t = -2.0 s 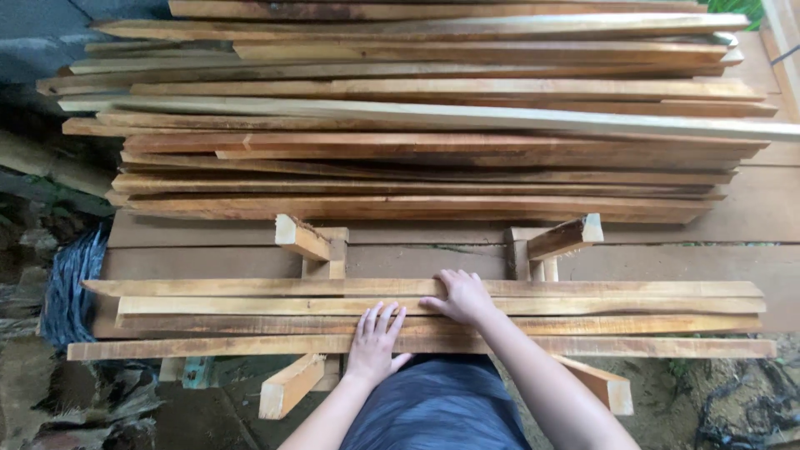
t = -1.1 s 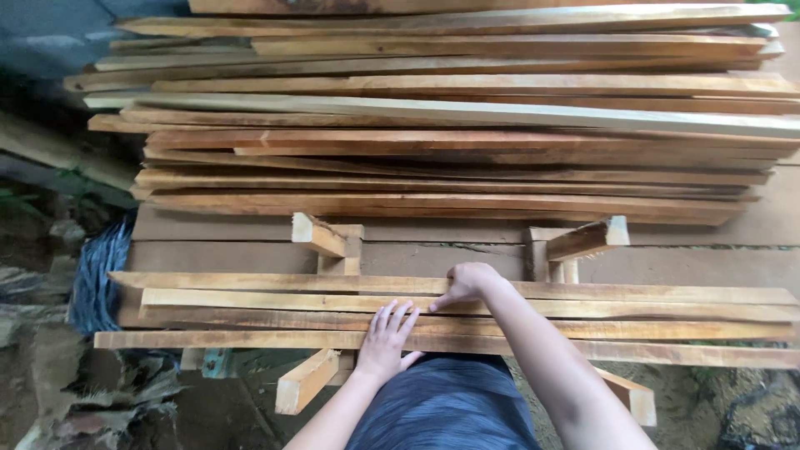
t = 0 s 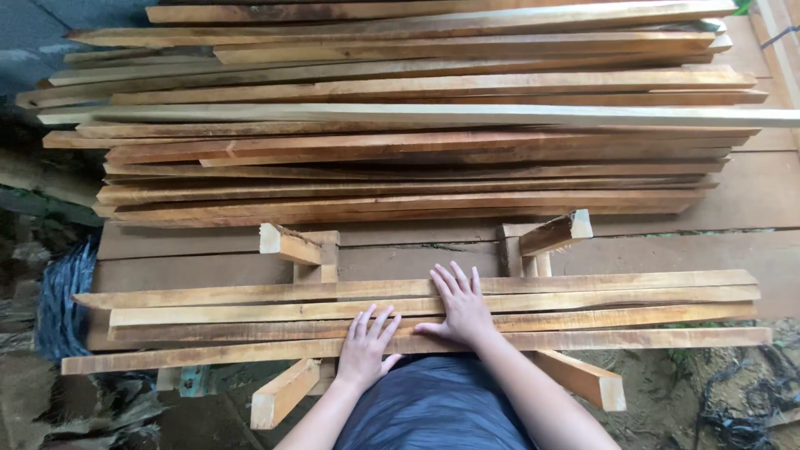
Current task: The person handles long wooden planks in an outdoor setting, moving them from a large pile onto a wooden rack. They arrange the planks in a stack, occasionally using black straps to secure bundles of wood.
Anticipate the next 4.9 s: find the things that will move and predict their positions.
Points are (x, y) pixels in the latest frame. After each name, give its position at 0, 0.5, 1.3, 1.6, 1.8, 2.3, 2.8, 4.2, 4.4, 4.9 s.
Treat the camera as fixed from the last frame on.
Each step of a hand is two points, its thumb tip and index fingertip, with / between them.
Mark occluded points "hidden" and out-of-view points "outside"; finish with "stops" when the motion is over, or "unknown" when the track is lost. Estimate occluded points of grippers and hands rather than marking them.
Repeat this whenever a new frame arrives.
tan plank with pointed end: (419, 288) (423, 281) (429, 267) (430, 268) (430, 268) (430, 268) (430, 268) hidden hidden hidden
pale yellow plank: (435, 305) (440, 298) (447, 286) stops
dark brown plank: (435, 325) (440, 317) (447, 304) (446, 304) (446, 304) (446, 304) (446, 304) (448, 344) stops
long brown saw-marked plank: (419, 344) (426, 336) (432, 323) (429, 327) (427, 335) (432, 310) (423, 268) stops
left hand: (400, 358)/(397, 316) (403, 351)/(402, 311) (408, 334)/(406, 315) (409, 340)/(405, 319) (409, 351)/(404, 326) (398, 322)/(401, 300) (416, 283)/(408, 279) (407, 350)/(402, 332) (416, 354)/(403, 329) (410, 349)/(402, 330)
right hand: (415, 330)/(435, 270) (418, 317)/(436, 264) (422, 283)/(441, 257) (423, 288)/(444, 254) (430, 323)/(448, 280) (461, 323)/(462, 298) (438, 281)/(452, 246) (459, 353)/(472, 331) (447, 354)/(464, 330) (448, 351)/(459, 327)

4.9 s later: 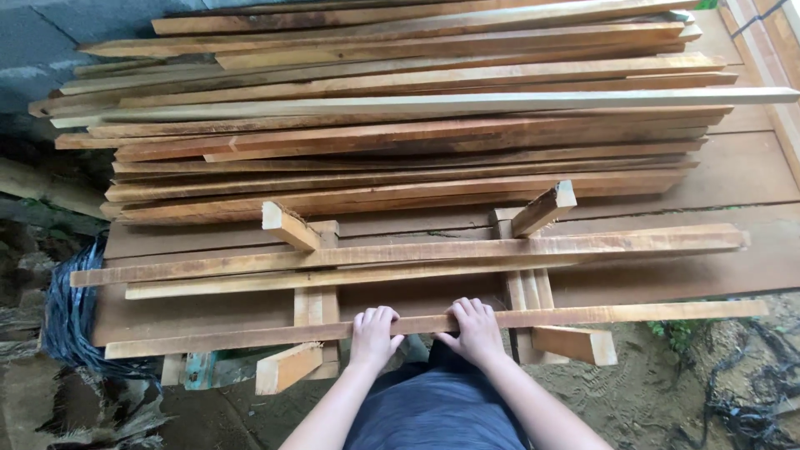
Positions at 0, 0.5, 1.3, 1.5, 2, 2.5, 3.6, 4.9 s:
pale yellow plank: (435, 269) (435, 270) (438, 298) (435, 304) stops
long brown saw-marked plank: (412, 251) (412, 251) (412, 251) (412, 251) (412, 251) (412, 251) (412, 251) (429, 252)
left hand: (402, 337)/(395, 319) (407, 336)/(392, 320) (401, 334)/(397, 315) (398, 334)/(391, 305) (392, 338)/(382, 292) stops
right hand: (440, 337)/(450, 313) (432, 290)/(440, 265) (422, 300)/(436, 287) (418, 311)/(432, 293) (413, 313)/(432, 301) (411, 314)/(444, 306) (407, 321)/(442, 309) (432, 263)/(429, 242)

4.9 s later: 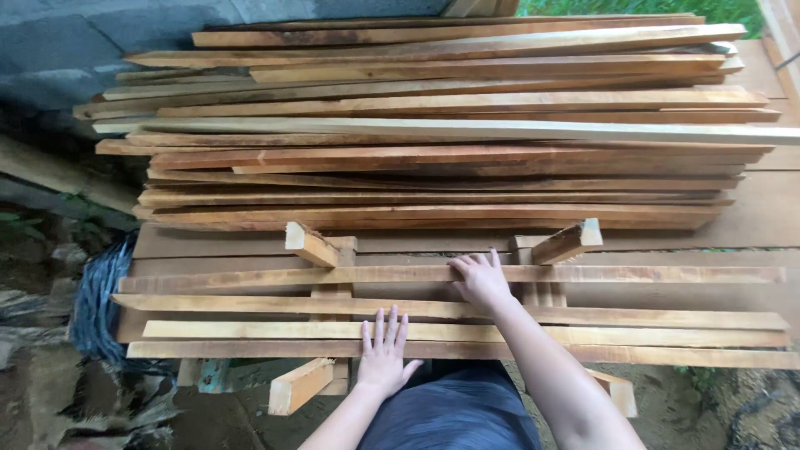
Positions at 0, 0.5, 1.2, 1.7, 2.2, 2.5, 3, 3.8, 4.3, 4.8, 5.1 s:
tan plank with pointed end: (448, 309) (443, 309) (443, 311) (441, 308) (444, 311) (450, 313) (448, 309) (451, 312) (451, 310) (451, 303) (448, 288)
pale yellow plank: (462, 334) (462, 334) (462, 334) (462, 334) (462, 334) (462, 334) (462, 334) (462, 334) (462, 334) (462, 334) (456, 306)
dark brown plank: (461, 350) (461, 350) (461, 350) (461, 350) (461, 350) (461, 350) (461, 350) (461, 350) (461, 350) (461, 350) (453, 321)
left hand: (420, 365)/(401, 314) (417, 360)/(400, 313) (420, 359)/(400, 312) (421, 360)/(402, 314) (421, 358)/(401, 312) (420, 360)/(402, 313) (422, 359)/(402, 313) (421, 359)/(402, 313) (420, 361)/(403, 313) (419, 351)/(405, 303) (422, 337)/(406, 290)
right hand: (452, 285)/(451, 263) (415, 312)/(428, 292) (427, 316)/(444, 308) (428, 320)/(446, 308) (426, 320)/(441, 305) (422, 325)/(444, 313) (429, 315)/(441, 303) (419, 324)/(449, 314) (416, 330)/(450, 315) (431, 348)/(435, 289) (431, 334)/(436, 278)

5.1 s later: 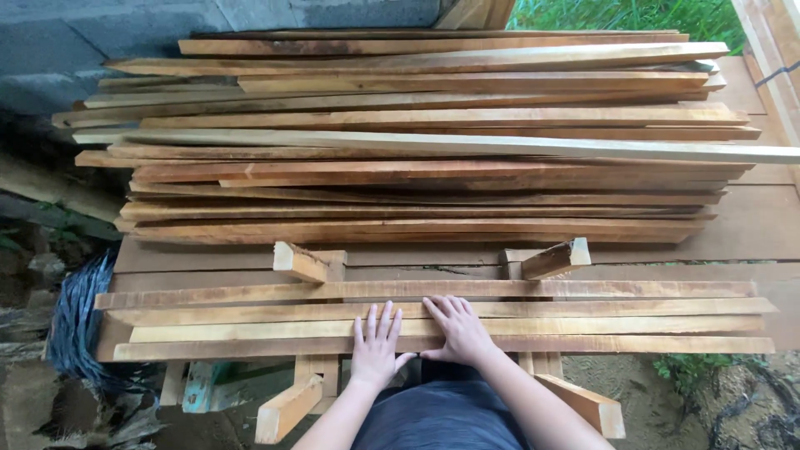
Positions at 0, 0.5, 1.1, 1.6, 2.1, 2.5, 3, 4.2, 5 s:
reddish-orange plank: (441, 169) (441, 169) (438, 172) (437, 244) (431, 386) (433, 380) (438, 377) stops
left hand: (414, 357)/(397, 309) (419, 321)/(395, 289) (391, 194)/(386, 167) (370, 266)/(366, 237) (389, 397)/(380, 371) (389, 387)/(382, 364) (400, 380)/(386, 364) (396, 383)/(397, 363) (382, 382)/(383, 358)
right hand: (423, 356)/(428, 299) (438, 253)/(458, 228) (478, 190)/(481, 166) (493, 262)/(497, 233) (471, 400)/(474, 367) (462, 393)/(466, 368) (466, 359)/(473, 339) (461, 381)/(469, 359) (449, 383)/(457, 364)

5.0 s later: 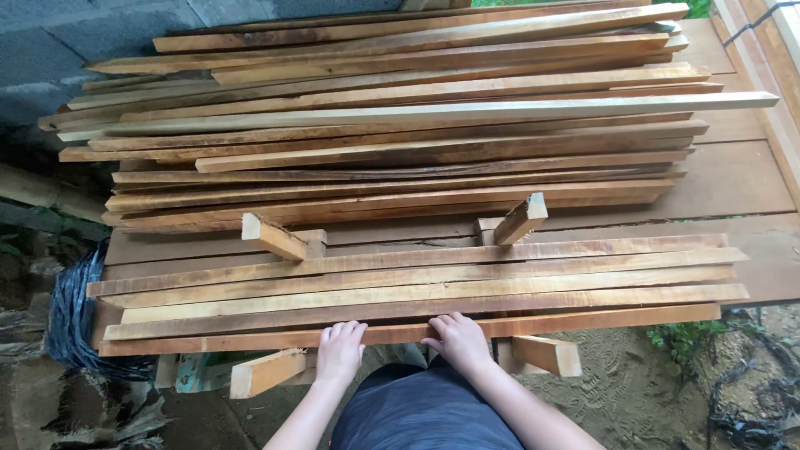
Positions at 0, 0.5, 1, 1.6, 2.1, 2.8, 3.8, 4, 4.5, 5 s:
reddish-orange plank: (412, 333) (407, 331) (399, 323) (405, 328) stops
left hand: (364, 348)/(363, 325) (371, 343)/(365, 326) (367, 338)/(365, 319) (385, 333)/(366, 302) (390, 341)/(367, 305) (385, 340)/(366, 306) (387, 341)/(368, 286) (387, 345)/(368, 285) (383, 342)/(364, 271) (382, 346)/(368, 293)
right hand: (425, 342)/(433, 324) (425, 338)/(434, 331) (424, 338)/(427, 316) (426, 326)/(440, 299) (425, 323)/(441, 307) (429, 330)/(438, 300) (431, 307)/(444, 286) (433, 303)/(447, 282) (423, 291)/(441, 269) (421, 291)/(439, 272)

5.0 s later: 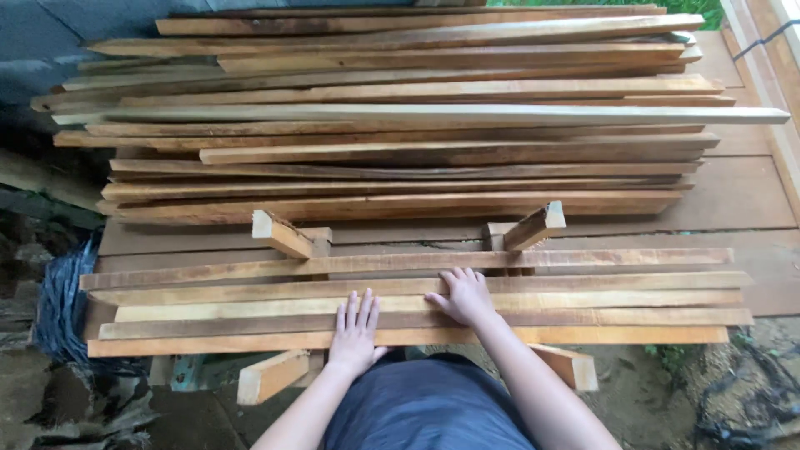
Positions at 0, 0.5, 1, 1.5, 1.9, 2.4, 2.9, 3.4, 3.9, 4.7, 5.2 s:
long brown saw-marked plank: (409, 261) (409, 261) (409, 261) (409, 261) (409, 261) (410, 269) (409, 290) (419, 328) (417, 340) (423, 338) (414, 335)
left hand: (387, 351)/(374, 298) (388, 352)/(375, 300) (388, 352)/(378, 301) (392, 351)/(379, 298) (403, 339)/(379, 298) (380, 278)/(364, 258) (385, 305)/(370, 280) (383, 344)/(369, 311) (383, 360)/(372, 328) (406, 354)/(404, 331) (422, 345)/(403, 333)
right hand: (428, 297)/(445, 277) (418, 309)/(439, 272) (415, 302)/(435, 276) (407, 305)/(432, 276) (417, 299)/(432, 279) (428, 277)/(439, 258) (441, 293)/(455, 269) (454, 333)/(470, 308) (460, 351)/(462, 325) (411, 293)/(435, 272) (405, 283)/(430, 283)

